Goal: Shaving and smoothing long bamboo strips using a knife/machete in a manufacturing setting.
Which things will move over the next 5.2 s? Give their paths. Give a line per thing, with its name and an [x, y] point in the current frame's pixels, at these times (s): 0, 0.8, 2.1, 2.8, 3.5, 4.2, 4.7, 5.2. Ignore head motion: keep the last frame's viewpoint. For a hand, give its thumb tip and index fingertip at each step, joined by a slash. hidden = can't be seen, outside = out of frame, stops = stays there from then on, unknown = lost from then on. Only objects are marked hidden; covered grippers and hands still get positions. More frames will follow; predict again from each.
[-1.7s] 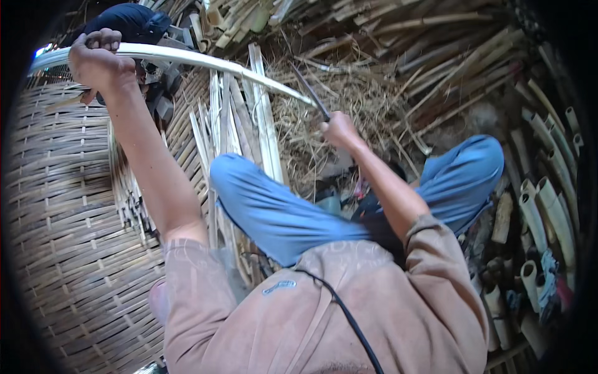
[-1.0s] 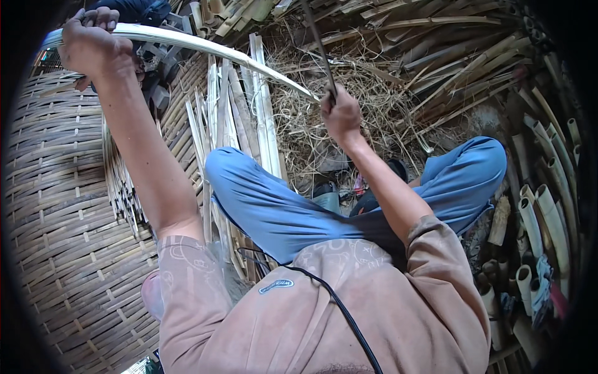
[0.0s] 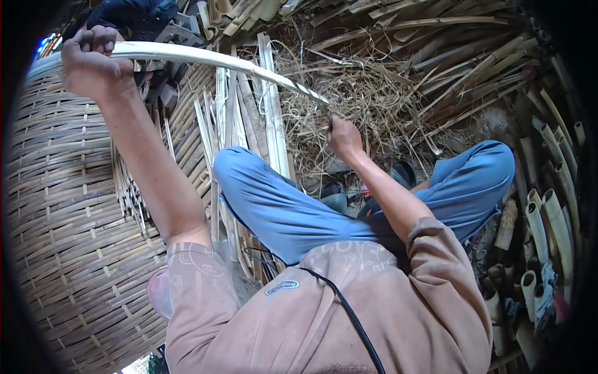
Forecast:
long knife: [314, 100] [303, 100] [323, 109] [305, 101] [302, 100] [322, 106] [335, 110] [361, 111]
pale shaved bamboo strip: [187, 54] [192, 53] [172, 66] [176, 65] [192, 54] [170, 73] [127, 59] [181, 17]
left hand: [82, 31]/[87, 42] [85, 30]/[87, 46] [67, 75]/[79, 72] [70, 67]/[78, 67] [74, 48]/[83, 57] [66, 84]/[80, 80] [155, 44]/[154, 38] [249, 45]/[241, 39]
right hand: [334, 133]/[334, 129] [327, 135]/[329, 126] [334, 141]/[335, 139] [322, 131]/[322, 129] [325, 129]/[324, 126] [334, 130]/[332, 130] [350, 140]/[355, 138] [372, 141]/[378, 138]

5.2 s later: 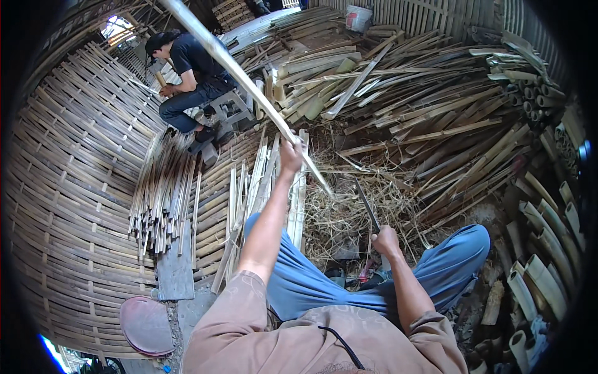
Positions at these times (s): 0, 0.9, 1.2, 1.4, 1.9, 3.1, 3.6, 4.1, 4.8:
long knife: [369, 209] [382, 196] [382, 198] [384, 196] [353, 206] [316, 186] [341, 204] [415, 190] [399, 201]
pale shaved bamboo strip: [257, 95] [235, 162] [240, 163] [242, 150] [251, 130] [256, 129] [238, 137] [196, 121] [281, 186]
left hand: [298, 139]/[293, 132] [193, 163]/[201, 152] [210, 159]/[220, 152] [196, 140]/[182, 124] [220, 93]/[221, 99] [226, 93]/[226, 102] [261, 138]/[248, 135] [201, 120]/[191, 116] [331, 163]/[328, 151]
right hand: [374, 234]/[379, 233] [377, 220]/[378, 221] [377, 221]/[379, 223] [378, 220]/[379, 222] [355, 231]/[357, 230] [322, 222]/[324, 223] [342, 226]/[346, 231] [403, 207]/[402, 216] [388, 215]/[388, 223]

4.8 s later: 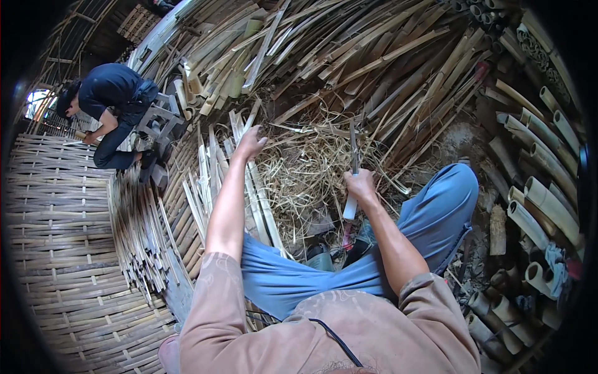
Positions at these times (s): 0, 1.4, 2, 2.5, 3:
tan bamboo strip with nodes: [363, 71] [359, 75] [233, 90] [140, 186] [142, 171]
left hand: [267, 139]/[261, 127] [273, 135]/[271, 125] [74, 130]/[79, 126] unknown

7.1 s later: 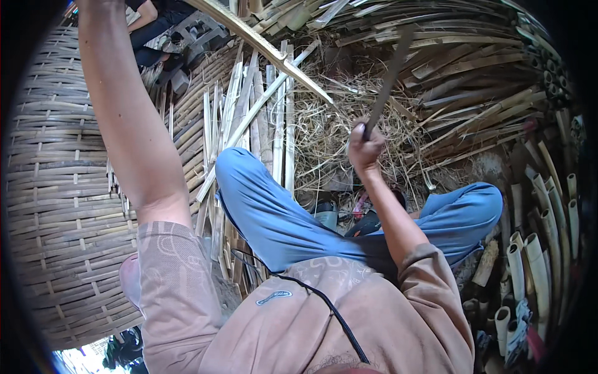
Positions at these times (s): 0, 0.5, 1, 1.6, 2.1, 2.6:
long knife: [384, 92] [353, 97] [340, 124] [334, 85] [341, 120] [335, 120]
right hand: [354, 131]/[353, 133] [344, 134]/[341, 135] [338, 149]/[342, 151] [341, 130]/[343, 129] [344, 143]/[344, 141] [341, 146]/[343, 144]

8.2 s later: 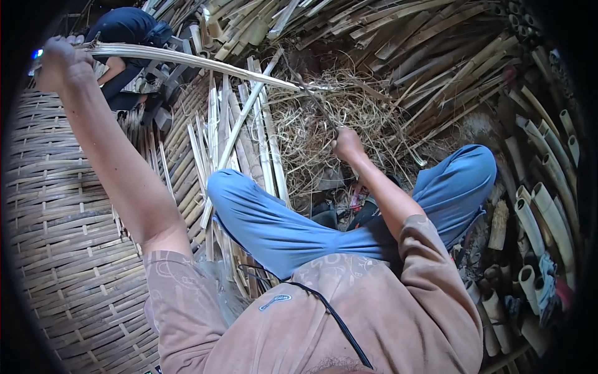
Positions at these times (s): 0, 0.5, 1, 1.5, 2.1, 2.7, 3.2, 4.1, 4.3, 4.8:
long knife: [318, 105] [329, 113] [335, 114] [332, 110] [280, 83] [273, 75] [299, 93] [345, 102] [352, 111] [347, 110]
tan bamboo strip with nodes: [173, 57] [171, 54] [162, 47] [163, 54] [158, 51] [185, 45] [181, 40] [175, 34] [160, 53] [144, 135]
right hand: [330, 138]/[332, 138] [337, 139]/[340, 137] [339, 140]/[346, 140] [335, 135]/[343, 136] [304, 128]/[304, 127] [311, 128]/[313, 127] [318, 133]/[322, 133] [362, 132]/[364, 138] [364, 139]/[369, 145] [356, 139]/[363, 143]

